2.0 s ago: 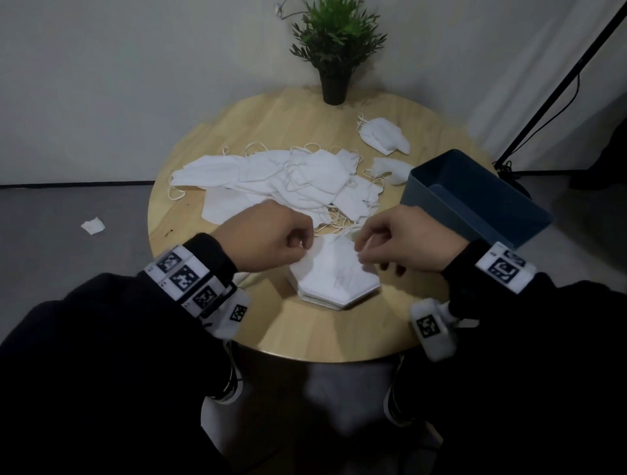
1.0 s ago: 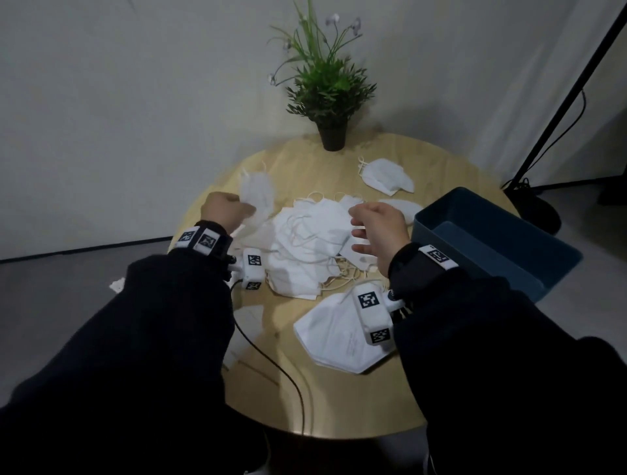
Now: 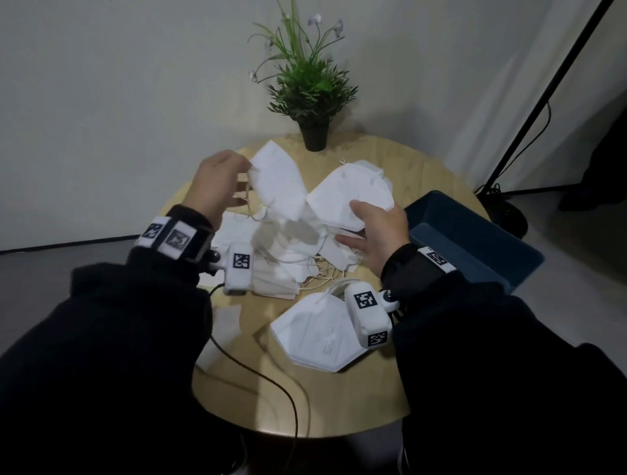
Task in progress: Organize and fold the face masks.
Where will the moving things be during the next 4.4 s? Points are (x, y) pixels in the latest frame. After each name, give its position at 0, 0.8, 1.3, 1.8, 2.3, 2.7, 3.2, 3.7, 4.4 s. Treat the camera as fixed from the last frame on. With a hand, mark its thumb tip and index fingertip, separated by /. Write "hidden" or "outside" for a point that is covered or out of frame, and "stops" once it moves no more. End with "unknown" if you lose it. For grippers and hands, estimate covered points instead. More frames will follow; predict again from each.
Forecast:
white folded mask: (349, 197) (303, 228) (306, 226) (292, 235) (283, 244) (283, 265) (289, 278) (319, 329) (322, 330)
white folded mask: (278, 180) (287, 216) (287, 219) (276, 236) (277, 240) (279, 264) (285, 277) (317, 327) (321, 327)
left hand: (247, 167)/(250, 171) (274, 214)/(263, 191) (257, 210)/(248, 202) (263, 214)/(253, 208) (255, 225)/(252, 200) (256, 251)/(268, 218) (256, 251)/(267, 230) (277, 324)/(275, 321) (287, 326)/(283, 313)
right hand: (351, 206)/(360, 193) (301, 255)/(291, 213) (326, 216)/(327, 206) (353, 208)/(353, 220) (320, 241)/(326, 249) (311, 260)/(323, 261) (318, 265)/(326, 267) (351, 272)/(343, 263) (353, 276)/(347, 272)

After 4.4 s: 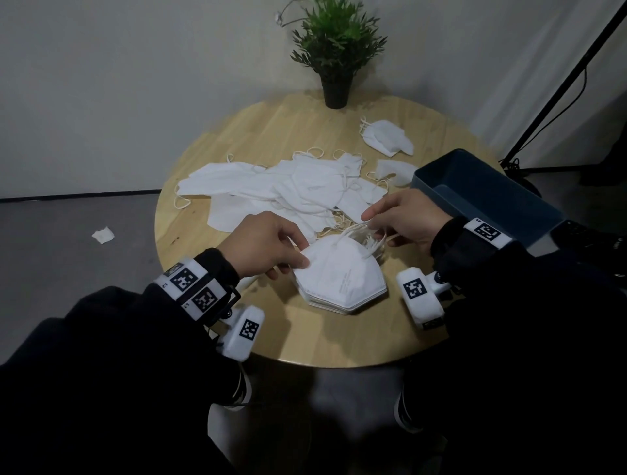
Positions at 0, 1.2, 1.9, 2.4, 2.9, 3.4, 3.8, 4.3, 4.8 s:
white folded mask: (319, 181) (319, 181) (336, 152) (343, 150) (312, 192) (307, 205) (315, 199) (316, 189) (318, 191)
white folded mask: hidden hidden (308, 173) (286, 116) (320, 164) (315, 176) (320, 161) (314, 174) (317, 179)
left hand: (307, 265)/(303, 253) (315, 169)/(291, 159) (303, 161)/(309, 154) (258, 138)/(262, 112) (288, 165)/(296, 153) (285, 176)/(296, 169) (296, 158)/(298, 167) (282, 176)/(289, 168) (288, 187)/(291, 182)
right hand: (372, 225)/(367, 221) (363, 179)/(363, 176) (341, 174)/(345, 177) (343, 171)/(349, 162) (340, 189)/(327, 178) (338, 180)/(333, 200) (335, 191)/(338, 191) (382, 168)/(368, 157) (350, 187)/(349, 191)

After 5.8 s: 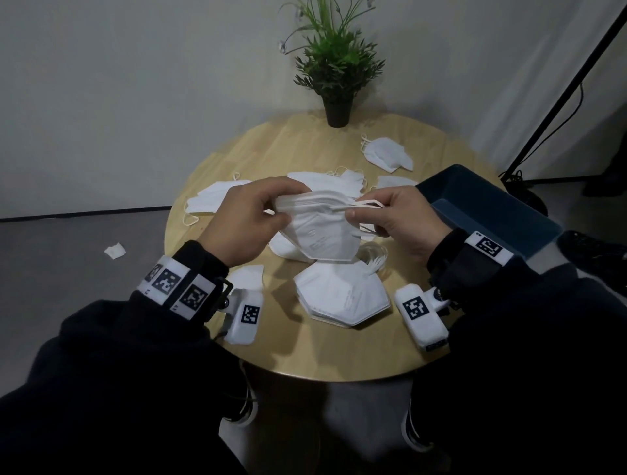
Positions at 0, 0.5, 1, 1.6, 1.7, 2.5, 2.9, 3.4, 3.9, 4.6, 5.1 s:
stack of folded white masks: (342, 293) (342, 293) (342, 293) (342, 293) (342, 293) (344, 289) (344, 292) (351, 265) (348, 296) (352, 293) (341, 294)
white folded mask: (322, 228) (327, 233) (336, 250) (342, 289) (342, 289) hidden hidden hidden hidden hidden hidden
white folded mask: (321, 225) (326, 231) (336, 247) (342, 285) (342, 285) (343, 284) (343, 290) (348, 269) (348, 293) (352, 288) (341, 292)
left hand: (281, 220)/(306, 196) (290, 219)/(309, 198) (296, 225)/(317, 214) (307, 270)/(323, 268) (310, 271)/(325, 265) (328, 282)/(317, 263) (335, 303)/(332, 287) (350, 307)/(334, 246) (345, 295)/(320, 292) (347, 282)/(343, 264) (352, 266)/(348, 244)
right hand: (349, 215)/(353, 215) (352, 214)/(359, 223) (352, 220)/(364, 230) (385, 241)/(374, 234) (385, 240)/(377, 236) (362, 287)/(378, 295) (348, 322)/(355, 269) (340, 304)/(347, 255) (346, 283)/(356, 285) (374, 233)/(368, 214) (373, 204)/(368, 208)

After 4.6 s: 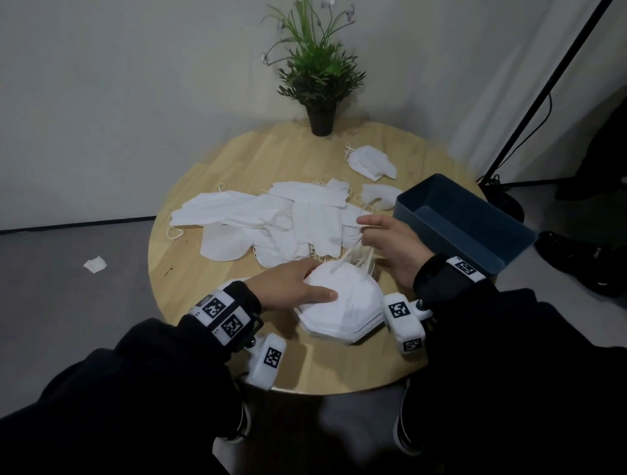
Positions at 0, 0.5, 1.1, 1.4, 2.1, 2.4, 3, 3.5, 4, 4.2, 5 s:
white folded mask: (371, 163) (371, 163) (381, 160) (367, 164) (334, 159) (366, 161) (361, 169) (338, 179) (320, 196) (320, 196) (323, 236)
white folded mask: hidden hidden hidden hidden hidden hidden (266, 155) (284, 175) (310, 196) (313, 194) (322, 233)
left hand: (335, 293)/(331, 274) (340, 278)/(336, 254) (376, 180)/(375, 150) (350, 178)/(356, 170) (306, 168)/(315, 161) (273, 249)/(294, 194) (259, 152)/(256, 137) (273, 173)/(276, 166) (301, 194)/(292, 174) (304, 205)/(293, 189) (285, 227)/(301, 209)
right hand: (361, 243)/(354, 224) (359, 215)/(354, 218) (353, 205)/(359, 202) (354, 200)/(357, 199) (330, 170)/(324, 174) (367, 175)/(364, 165) (367, 175)/(360, 173) (334, 189)/(332, 182) (309, 206)/(305, 187) (314, 204)/(312, 183) (367, 200)/(371, 194)

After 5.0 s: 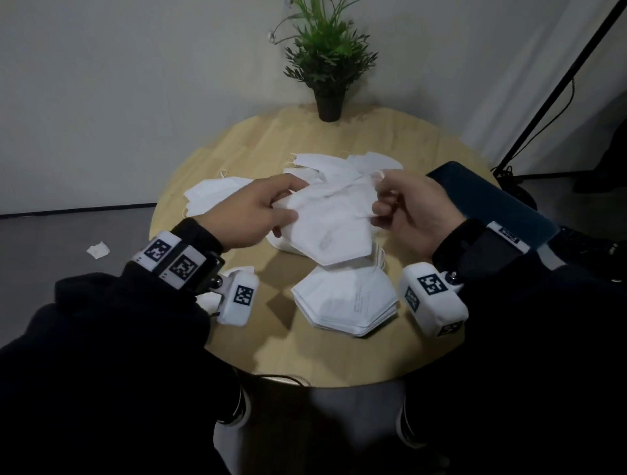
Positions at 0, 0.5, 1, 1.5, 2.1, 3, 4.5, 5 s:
white folded mask: (331, 224) (347, 288) hidden hidden hidden hidden hidden hidden
white folded mask: (329, 221) (346, 283) (344, 286) (344, 284) (345, 288) stops
loose heap of white masks: (299, 181) (299, 181) (299, 181) (299, 181) (299, 181) (299, 181) (299, 181) (325, 173)
left hand: (291, 214)/(308, 196) (307, 279)/(329, 271) (299, 275)/(308, 255) (305, 274)/(313, 258) (304, 301)/(298, 276) (310, 318)/(290, 289) (296, 235)/(296, 195) (295, 210)/(319, 184)
right hand: (378, 187)/(383, 180) (386, 231)/(385, 222) (397, 337)/(390, 292) (386, 330)/(384, 285) (381, 322)/(383, 294) (382, 325)/(387, 299) (374, 208)/(372, 212) (331, 200)/(333, 191)

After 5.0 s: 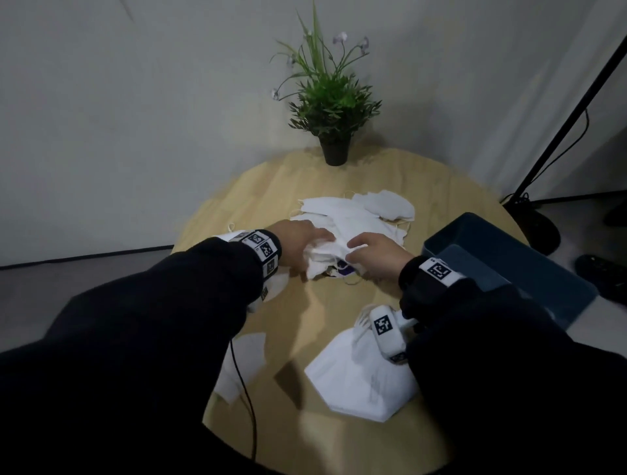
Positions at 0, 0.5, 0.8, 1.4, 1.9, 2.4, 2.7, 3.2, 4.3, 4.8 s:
white folded mask: hidden (293, 193) (265, 222) (241, 236) (240, 229) (220, 194) (268, 237) (287, 242) (292, 246) (310, 240)
white folded mask: hidden hidden hidden hidden (327, 182) (339, 190) (370, 228) (358, 206) (298, 255) (314, 246)
loose heap of white masks: (335, 235) (316, 212) (311, 227) (278, 234) (246, 256) stops
left hand: (305, 268)/(329, 237) (274, 200)/(287, 188) (245, 229)/(250, 218) (218, 234)/(214, 231) (230, 227)/(228, 221) (208, 212)/(205, 200) (261, 242)/(267, 227) (278, 231)/(268, 195) (290, 219)/(286, 200) (292, 216)/(292, 181)
right hand: (343, 261)/(344, 249) (351, 224)/(356, 210) (351, 245)/(342, 242) (322, 265)/(330, 227) (329, 180)/(338, 184) (349, 173)/(356, 174) (375, 228)/(375, 223) (365, 208)/(366, 197) (337, 264)/(339, 275) (332, 267)/(343, 280)

